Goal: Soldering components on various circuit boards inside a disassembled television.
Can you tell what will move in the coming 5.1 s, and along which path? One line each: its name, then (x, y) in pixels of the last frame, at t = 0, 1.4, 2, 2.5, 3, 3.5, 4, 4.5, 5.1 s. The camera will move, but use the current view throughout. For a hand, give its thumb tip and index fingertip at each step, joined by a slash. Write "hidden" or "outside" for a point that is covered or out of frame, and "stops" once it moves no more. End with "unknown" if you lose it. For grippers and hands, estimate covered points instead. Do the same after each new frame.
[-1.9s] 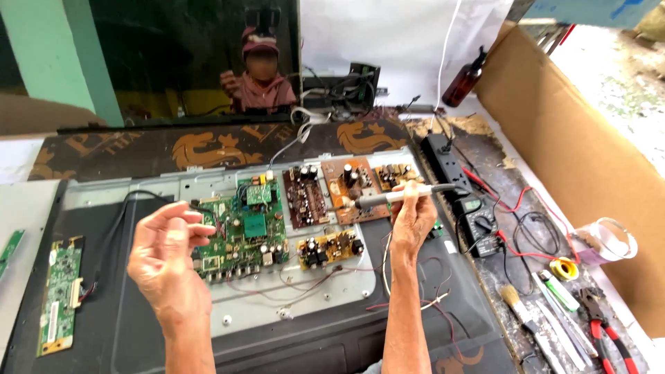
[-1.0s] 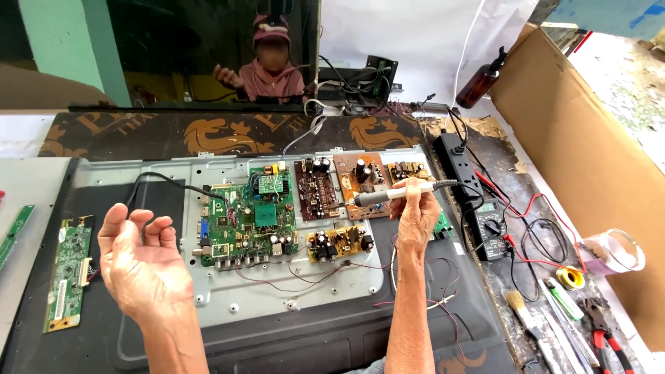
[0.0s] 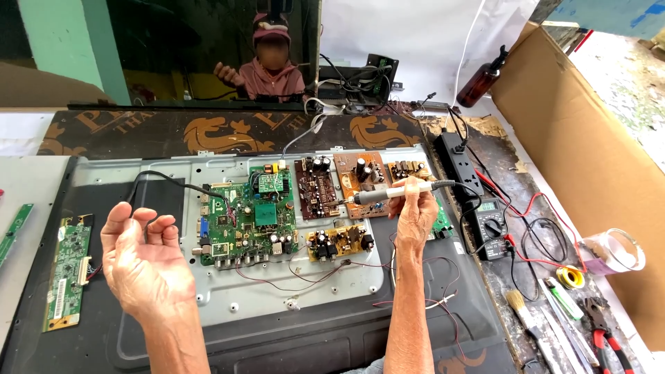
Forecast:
grey and white soldering iron: (387, 193) (384, 190) (385, 191) (390, 186) (385, 183) (380, 183) (381, 182) (385, 180) (380, 179)
left hand: (132, 223)/(125, 210) (132, 222)/(127, 209) (187, 218)/(194, 207) (170, 210)/(172, 195) (156, 207)/(158, 196) (153, 207)/(155, 195) (147, 207)/(150, 198) (146, 206)/(148, 198) (153, 205)/(157, 197)

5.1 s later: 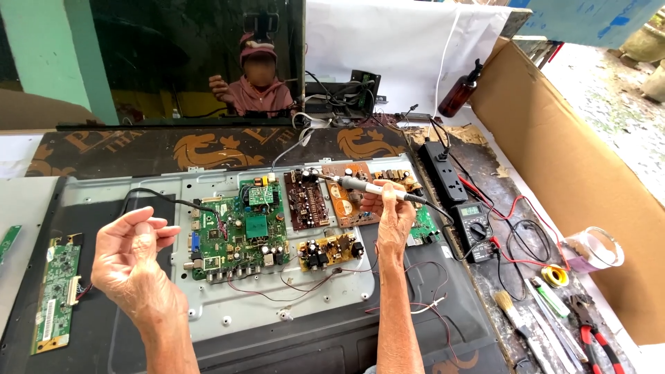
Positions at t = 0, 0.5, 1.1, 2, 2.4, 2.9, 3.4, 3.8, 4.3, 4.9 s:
grey and white soldering iron: (367, 187) (368, 186) (376, 187) (370, 188) (370, 187) (370, 188) (337, 200) (327, 201) stops
left hand: (145, 220)/(149, 212) (148, 219)/(147, 210) (111, 230)/(143, 242) (120, 224)/(136, 225) (124, 223)/(138, 224) (136, 222)/(140, 217) (97, 232)/(112, 226) (110, 231)/(121, 224) (106, 234)/(115, 226) (104, 237)/(112, 227)
right hand: (388, 186)/(373, 185) (391, 186)/(375, 186) (400, 186)/(384, 185) (393, 186)/(379, 185) (393, 186)/(378, 184) (392, 187)/(378, 186) (358, 195)/(344, 196) (347, 200)/(335, 196) stops

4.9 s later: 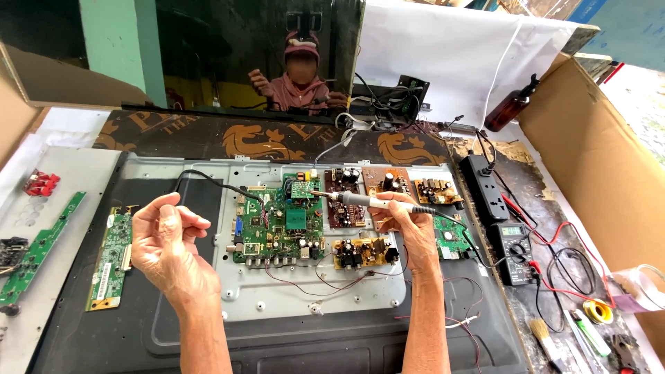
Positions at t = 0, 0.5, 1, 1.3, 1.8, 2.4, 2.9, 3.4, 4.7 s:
grey and white soldering iron: (369, 202) (370, 203) (373, 205) (374, 210) (371, 210) (373, 210) (387, 208) stops
left hand: (170, 209)/(177, 201) (169, 206)/(173, 198) (172, 205)/(178, 197) (179, 203)/(184, 195) stops
right hand: (389, 202)/(377, 198) (392, 203)/(380, 197) (396, 202)/(384, 199) (397, 202)/(383, 202) (393, 202)/(379, 202) (393, 201)/(379, 208) (411, 200)/(396, 204) stops

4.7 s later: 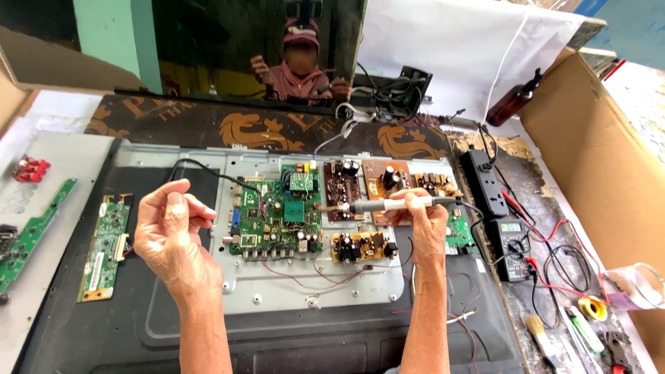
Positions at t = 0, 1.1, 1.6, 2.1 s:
grey and white soldering iron: (384, 205) (382, 205) (408, 200) (399, 200)
left hand: (177, 193)/(182, 185) (175, 216)/(184, 208) unknown
right hand: (408, 196)/(394, 198) (402, 194)/(390, 201) (435, 189)/(416, 190) (427, 189)/(407, 194)

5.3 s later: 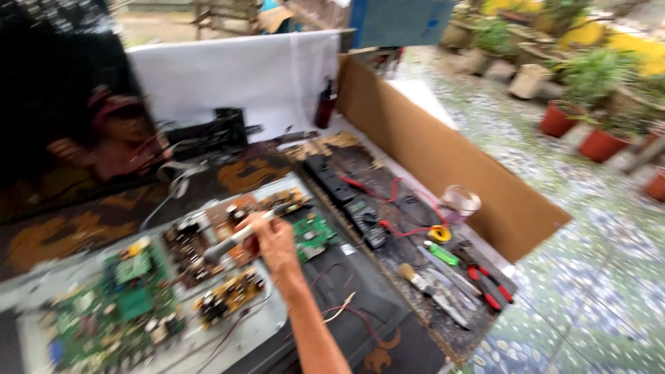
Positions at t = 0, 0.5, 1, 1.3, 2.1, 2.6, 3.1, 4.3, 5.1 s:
grey and white soldering iron: (235, 240) (236, 239) (231, 237) (235, 239) (216, 256) (207, 260) stops
right hand: (251, 216)/(239, 225) (252, 219)/(240, 230) (251, 216)/(239, 226) (251, 220)/(240, 230) (229, 231)/(221, 246) (220, 235)/(213, 252) stops

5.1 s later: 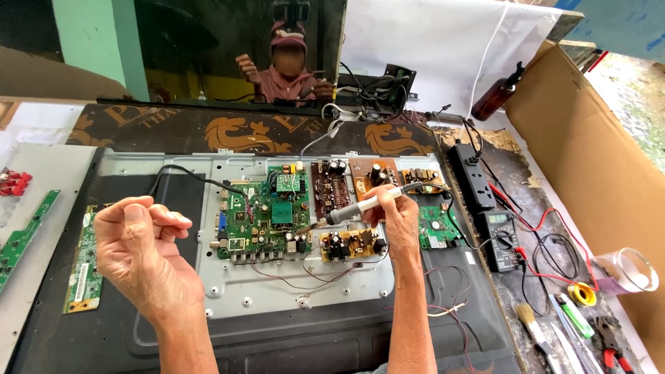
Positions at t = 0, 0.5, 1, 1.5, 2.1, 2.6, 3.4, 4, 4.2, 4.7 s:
grey and white soldering iron: (359, 208) (360, 207) (359, 207) (363, 200) (364, 196) (367, 190) (369, 190) (376, 195) stops
left hand: (135, 204)/(148, 207) (139, 206)/(151, 207) (136, 205)/(150, 203) (134, 204)/(151, 197) (132, 204)/(149, 197) (102, 212)/(119, 202) (92, 215)/(106, 205) (106, 214)/(134, 226) (103, 213)/(137, 223) (97, 214)/(126, 221)
right hand: (378, 190)/(365, 201) (380, 189)/(366, 200) (380, 188)/(366, 200) (385, 187)/(369, 195) (390, 184)/(372, 191) (393, 182)/(376, 188) (394, 183)/(377, 186) (401, 184)/(383, 190) stops

